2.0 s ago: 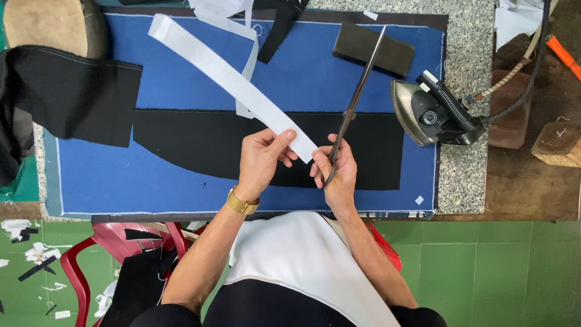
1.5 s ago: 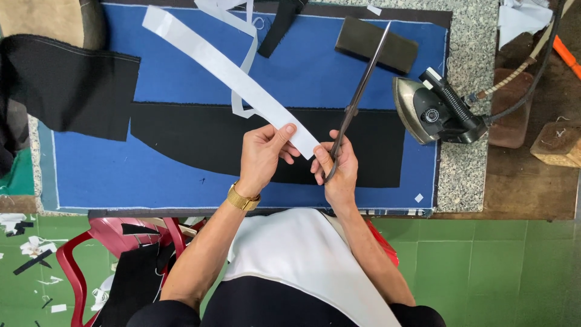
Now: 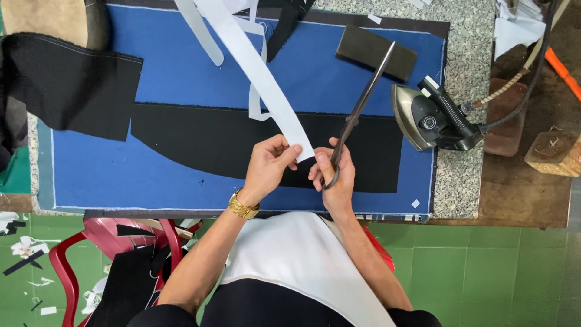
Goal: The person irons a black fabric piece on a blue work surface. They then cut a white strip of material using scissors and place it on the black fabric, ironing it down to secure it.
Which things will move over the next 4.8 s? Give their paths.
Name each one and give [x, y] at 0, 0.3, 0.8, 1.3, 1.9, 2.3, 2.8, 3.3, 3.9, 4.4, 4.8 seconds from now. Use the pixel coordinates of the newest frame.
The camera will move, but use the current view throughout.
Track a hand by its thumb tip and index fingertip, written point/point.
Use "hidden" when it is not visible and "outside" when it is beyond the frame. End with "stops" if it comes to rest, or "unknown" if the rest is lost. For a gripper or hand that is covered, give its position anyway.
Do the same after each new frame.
large metal tailor's scissors: [352, 120] [355, 118] [329, 147] [315, 169] [314, 167] [315, 167] [315, 167] [316, 167] [317, 158] [319, 65] [312, 53]
white strip with one rounded end: [251, 64] [259, 59] [241, 49] [242, 35] [238, 34] [238, 34] [235, 34] [234, 33] [235, 25] [83, 102] [98, 144]
long folded white strip: [229, 33] [240, 29] [223, 18] [223, 1] [219, 0] outside [215, 0] outside outside [103, 118] [108, 144]
left hand: [301, 146]/[300, 153] [305, 149]/[304, 154] [291, 132]/[291, 135] [287, 116]/[287, 119] [283, 115]/[283, 117] [283, 117]/[283, 119] [282, 117]/[282, 119] [284, 117]/[283, 119] [284, 116]/[284, 118] [143, 129]/[137, 125] [175, 184]/[176, 184]
right hand: [321, 154]/[329, 140] [317, 154]/[332, 138] [320, 189]/[319, 165] [316, 210]/[311, 186] [314, 210]/[312, 182] [314, 209]/[312, 181] [313, 209]/[312, 181] [313, 205]/[312, 182] [313, 194]/[315, 174] [319, 96]/[327, 75] [316, 94]/[315, 89]

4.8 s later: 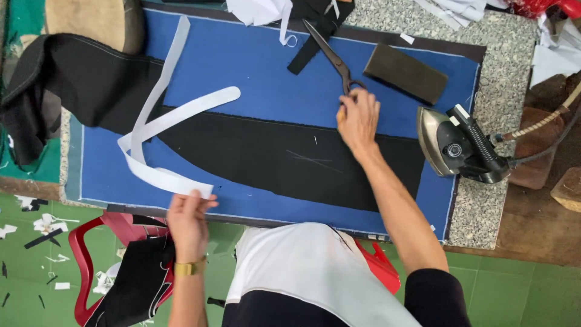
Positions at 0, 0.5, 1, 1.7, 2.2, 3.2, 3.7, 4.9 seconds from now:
steam iron with black handle: [458, 147] [458, 147] [454, 145] [542, 160] [541, 159] stops
white strip with one rounded end: [129, 150] [165, 142] [193, 135] [222, 155] [294, 184] [244, 182] [157, 162] [205, 143]
long folded white strip: [138, 150] [184, 149] [219, 146] [249, 161] [274, 128] [399, 52] [418, 51] [424, 16]
left hand: [196, 191]/[197, 191] [269, 191]/[269, 191] [296, 191]/[296, 195] [310, 195]/[309, 200] [381, 193]/[380, 190] [244, 184]/[246, 184] [177, 174]/[188, 167] [211, 165]/[222, 158]
right hand: [341, 110]/[341, 106] [349, 131]/[351, 132] [451, 129]/[470, 117] [563, 137]/[579, 140] unknown

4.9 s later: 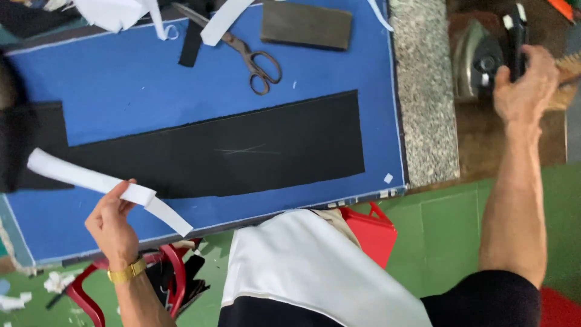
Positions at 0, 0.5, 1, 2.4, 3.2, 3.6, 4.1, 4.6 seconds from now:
steam iron with black handle: [490, 62] [491, 84] [491, 108] [131, 187] [338, 138] [241, 166] [219, 179] [372, 129]
white strip with one rounded end: [91, 179] [74, 276] [67, 264] [78, 225] [76, 222] [75, 221] [9, 148] [251, 161]
left hand: [114, 197]/[127, 185] [56, 271]/[44, 269] [61, 258]/[55, 259] [88, 231]/[92, 227] [88, 232]/[90, 229] [82, 233]/[84, 229] [34, 186]/[31, 169] [240, 165]/[259, 154]

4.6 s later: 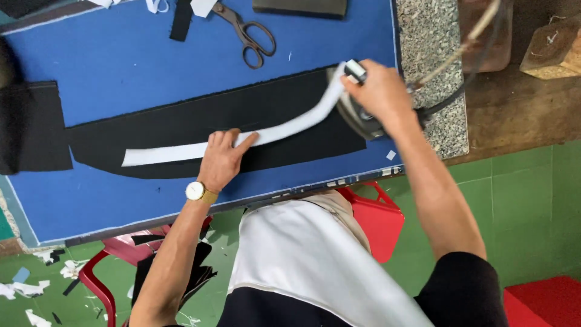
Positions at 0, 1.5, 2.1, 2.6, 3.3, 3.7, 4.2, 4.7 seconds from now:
steam iron with black handle: [370, 104] [392, 79] stops
white strip with one rounded end: [245, 141] [238, 154] [236, 154] [233, 157] [235, 162] stops
left hand: [235, 144]/[253, 133] [324, 163]/[313, 138] [321, 165]/[311, 139] [330, 168]/[323, 143] [322, 171]/[312, 145] [314, 171]/[301, 146] [317, 173]/[307, 147] [317, 173]/[306, 148]
right hand: [343, 86]/[352, 83] [367, 50]/[381, 36] [366, 50]/[382, 37] [367, 51]/[381, 34] [367, 47]/[383, 45] [370, 46]/[391, 47] [367, 50]/[380, 43] [365, 49]/[380, 45]

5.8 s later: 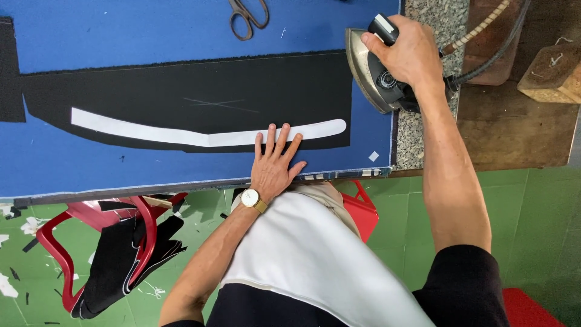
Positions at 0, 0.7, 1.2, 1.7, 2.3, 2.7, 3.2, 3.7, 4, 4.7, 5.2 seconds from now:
steam iron with black handle: [387, 74] [386, 74] [386, 74] [387, 75] [380, 116] [364, 126] [311, 122] [336, 122] [357, 117] [253, 127] [246, 134]
left hand: [307, 161]/[301, 133] [306, 162]/[301, 134] [306, 162]/[301, 134] [306, 161]/[301, 135] [305, 162]/[302, 135] [305, 162]/[301, 135] [258, 161]/[247, 135] [250, 160]/[240, 134] [249, 161]/[239, 134] [194, 159]/[176, 134] [190, 160]/[171, 134]
right hand: [365, 36]/[382, 32] [365, 36]/[382, 30] [367, 36]/[384, 35] [365, 37]/[382, 36] [359, 127]/[363, 103] [337, 145]/[338, 128] [274, 151]/[280, 135] [305, 147]/[313, 139] [334, 145]/[339, 133] [220, 156]/[229, 143] [218, 160]/[230, 148]

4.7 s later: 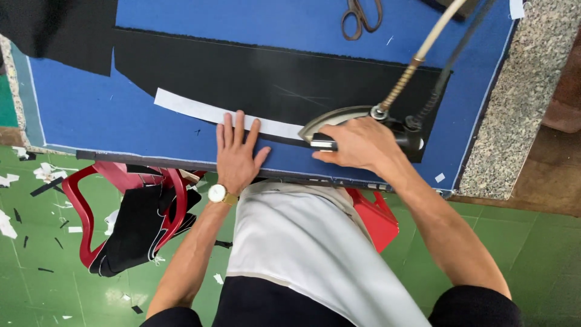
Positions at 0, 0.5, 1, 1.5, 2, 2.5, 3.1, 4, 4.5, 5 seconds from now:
steam iron with black handle: [358, 133] [355, 139] [427, 147] [405, 147] [339, 137] [296, 125] [401, 146] [292, 130] [258, 117] [385, 148]
left hand: [272, 147]/[260, 120] [267, 147]/[255, 118] [264, 149]/[253, 119] [251, 145]/[239, 114] [248, 142]/[239, 113] [227, 128]/[222, 107] [229, 130]/[222, 106] [219, 128]/[208, 103] [192, 112]/[193, 100] [194, 115]/[193, 101]
right hand: [320, 155]/[325, 142] [321, 159]/[328, 148] [403, 163]/[410, 148] [382, 161]/[387, 142] [309, 155]/[311, 136] [253, 147]/[266, 134] [364, 164]/[377, 155] [246, 149]/[259, 130] [213, 136]/[227, 118] [348, 168]/[363, 156]

